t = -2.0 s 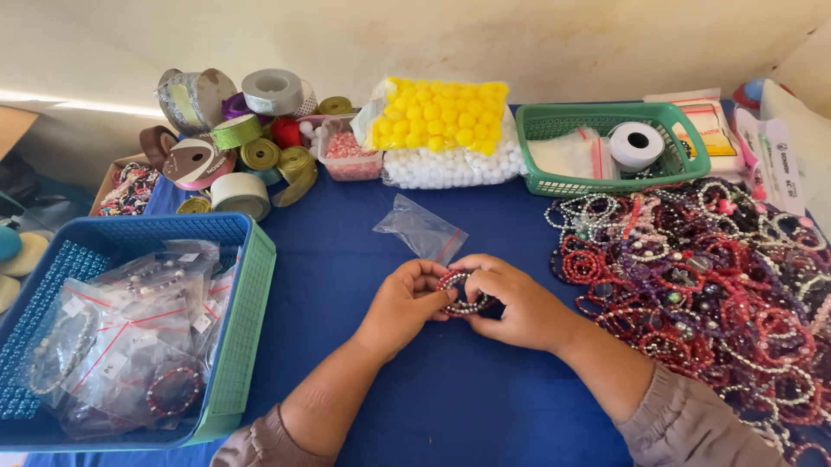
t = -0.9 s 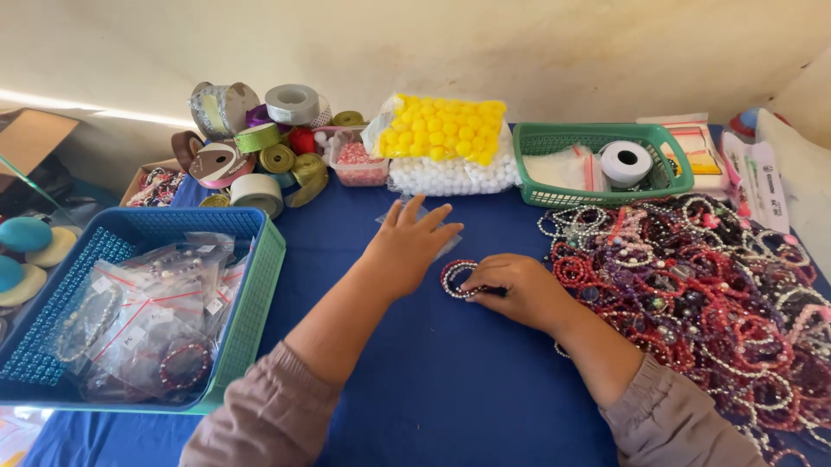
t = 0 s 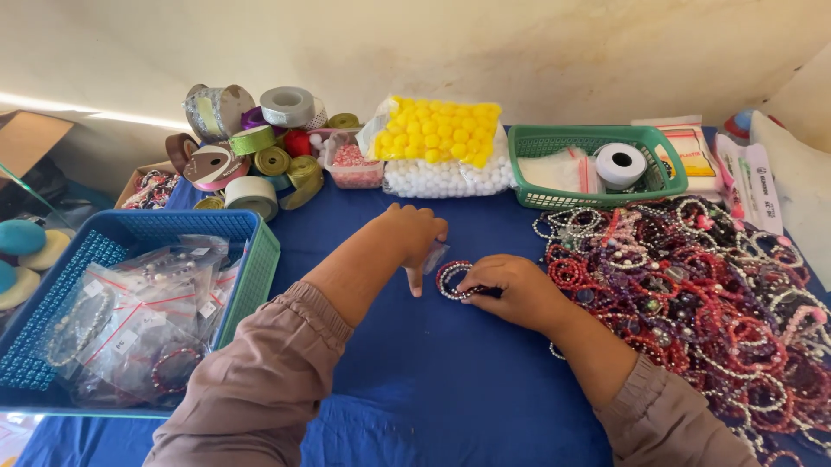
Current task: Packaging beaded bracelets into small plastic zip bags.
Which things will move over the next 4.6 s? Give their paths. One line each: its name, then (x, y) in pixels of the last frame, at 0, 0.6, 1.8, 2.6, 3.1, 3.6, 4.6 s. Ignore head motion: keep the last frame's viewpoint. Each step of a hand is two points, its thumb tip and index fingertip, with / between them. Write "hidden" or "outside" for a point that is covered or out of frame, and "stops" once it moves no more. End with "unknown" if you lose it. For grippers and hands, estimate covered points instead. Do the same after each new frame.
red and silver beaded bracelet bunch: (457, 280) (460, 272) (471, 289) (468, 281) (474, 276) (477, 287) (470, 301)
small clear zip bag: (431, 254) (429, 269) (445, 323) (460, 318) (472, 305) (474, 303) (468, 292)
left hand: (412, 296)/(442, 237) (433, 312)/(426, 245) (462, 298)/(465, 271) (464, 287)/(459, 265) (469, 287)/(459, 249) stops
right hand: (471, 302)/(464, 290) (472, 295)/(468, 280) (490, 310)/(471, 246) (495, 254)/(490, 246) (495, 253)/(492, 247) (493, 257)/(493, 250) (482, 274)/(485, 274)

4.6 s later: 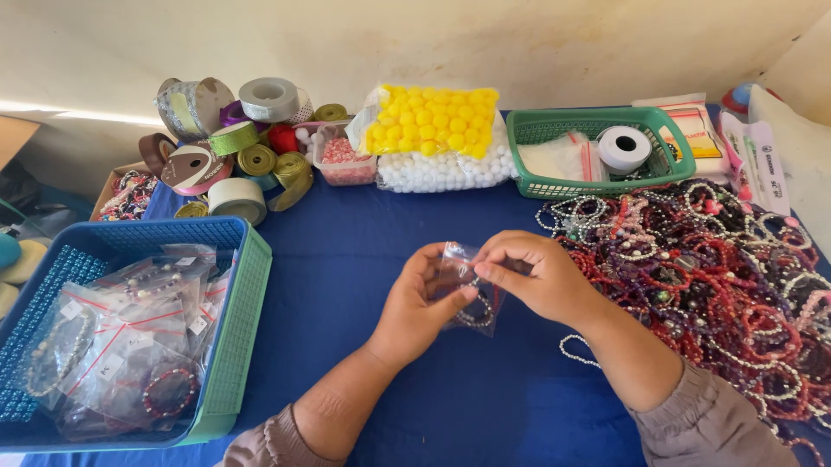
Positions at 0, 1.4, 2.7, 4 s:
red and silver beaded bracelet bunch: (471, 301) (456, 306) (440, 332) (447, 331)
small clear zip bag: (469, 292) (452, 290) (439, 316) (446, 317)
left hand: (470, 293)/(457, 251) (447, 277)/(445, 269) (449, 280)/(450, 276) (452, 280)/(453, 276)
right hand: (483, 273)/(485, 272) (476, 262)/(471, 254) (470, 276)/(464, 278) (470, 279)/(467, 279)

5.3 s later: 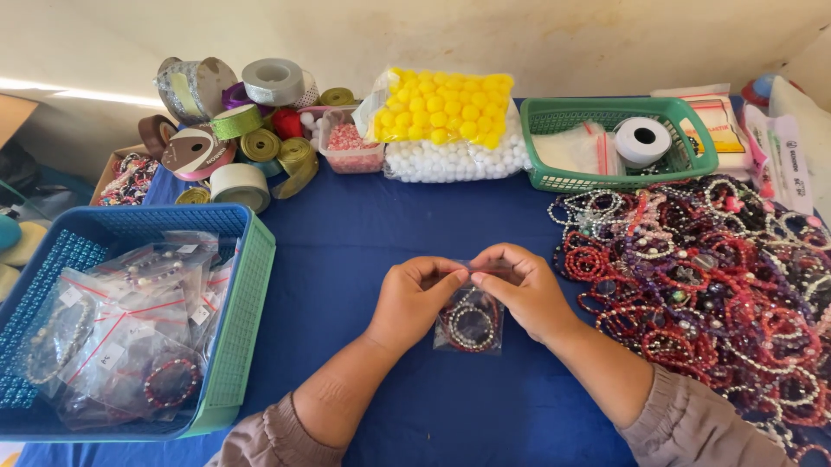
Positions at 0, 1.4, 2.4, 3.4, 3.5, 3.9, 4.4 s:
red and silver beaded bracelet bunch: (469, 324) (476, 328) (462, 322) (454, 325) (453, 325) (450, 324) (457, 287)
small clear zip bag: (469, 311) (473, 318) (460, 313) (453, 309) (453, 310) (451, 309) (458, 270)
left hand: (462, 276)/(465, 273) (460, 277)/(457, 273) (459, 273)/(460, 274) (457, 269)/(456, 269) (461, 273)/(459, 269) (457, 269)/(458, 267) (453, 272)/(450, 252)
right hand: (478, 275)/(476, 271) (473, 278)/(469, 274) (471, 276)/(468, 273) (476, 272)/(469, 268) (476, 269)/(471, 267) (476, 269)/(470, 268) (496, 245)/(488, 240)

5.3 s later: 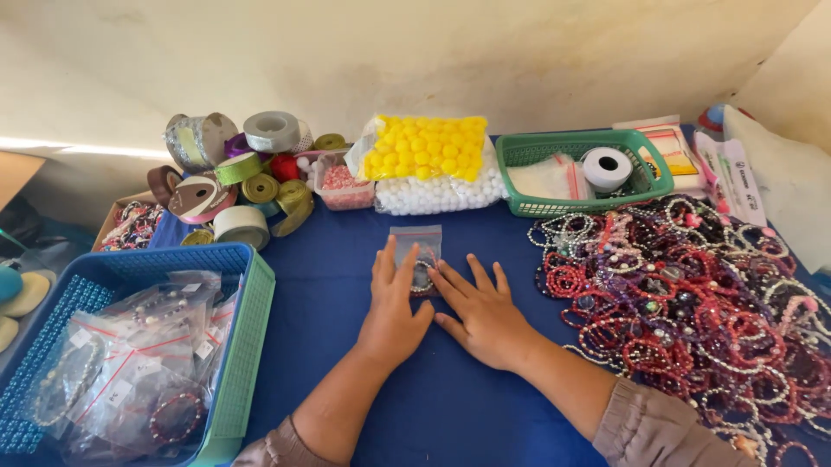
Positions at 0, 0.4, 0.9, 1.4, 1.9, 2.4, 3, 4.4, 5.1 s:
small clear zip bag: hidden hidden hidden hidden hidden (555, 184) (561, 170) (456, 305) (452, 311)
left hand: (425, 303)/(415, 244) (431, 318)/(425, 265) (456, 311)/(453, 271) (549, 211)/(553, 201) (532, 182)/(541, 171) (539, 181)/(539, 177) (551, 146)/(552, 143) (458, 296)/(453, 280) (456, 285)/(452, 286)
right hand: (438, 320)/(433, 271) (442, 325)/(440, 274) (465, 330)/(463, 296) (576, 207)/(578, 197) (573, 186)/(571, 174) (569, 182)/(571, 174) (578, 162)/(582, 158) (462, 293)/(463, 278) (457, 301)/(465, 281)

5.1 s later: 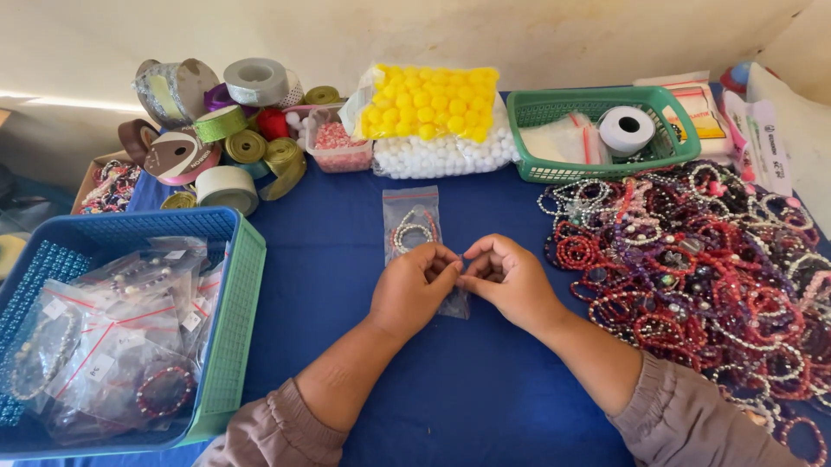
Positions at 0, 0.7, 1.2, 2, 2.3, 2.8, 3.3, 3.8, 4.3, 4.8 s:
small clear zip bag: (454, 292) (458, 287) (460, 286) (459, 279) (457, 285) (453, 290) (451, 290) (440, 282) (436, 271) (446, 262)
left hand: (460, 265)/(456, 265) (458, 272)/(457, 257) (459, 276)/(457, 265) (446, 261)/(458, 236) (446, 261)/(452, 248) (449, 264)/(450, 253) (452, 265)/(452, 258) (437, 252)/(437, 251) (426, 242)/(429, 243) (457, 295)/(447, 221)
right hand: (461, 281)/(469, 260) (468, 278)/(463, 259) (466, 275)/(462, 262) (475, 271)/(481, 261) (471, 268)/(466, 263) (459, 286)/(459, 272) (461, 283)/(462, 266) (456, 298)/(453, 279) (459, 309)/(455, 292) (463, 288)/(461, 274)

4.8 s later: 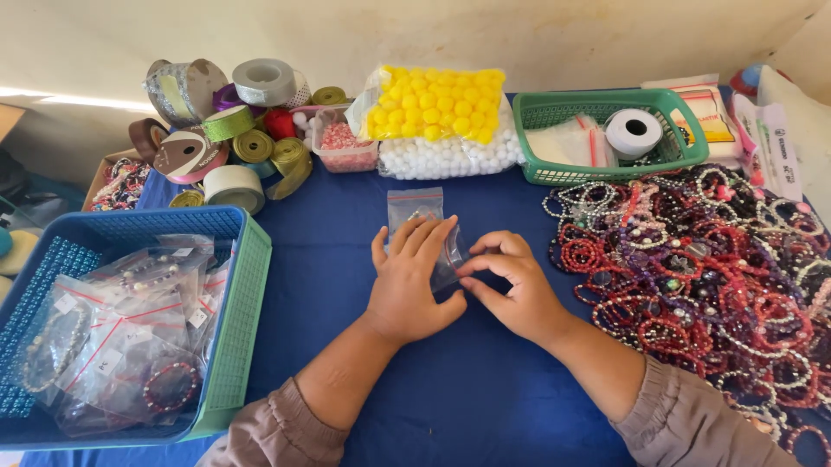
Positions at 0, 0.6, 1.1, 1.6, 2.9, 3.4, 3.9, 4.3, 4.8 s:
small clear zip bag: (448, 261) (455, 265) (468, 283) (464, 277) (451, 254) (443, 252) (445, 242) (444, 240) (451, 273)
left hand: (459, 294)/(449, 220) (454, 285)/(458, 238) (473, 309)/(475, 232) (467, 302)/(470, 229) (442, 274)/(431, 230) (410, 239)/(398, 212) (404, 229)/(390, 205) (414, 238)/(399, 211) (467, 317)/(457, 228)
right hand: (465, 287)/(464, 273) (473, 268)/(472, 252) (477, 261)/(478, 253) (473, 267)/(477, 253) (473, 274)/(474, 234) (476, 270)/(477, 231) (476, 267)/(479, 228) (476, 267)/(480, 224) (460, 295)/(461, 252)

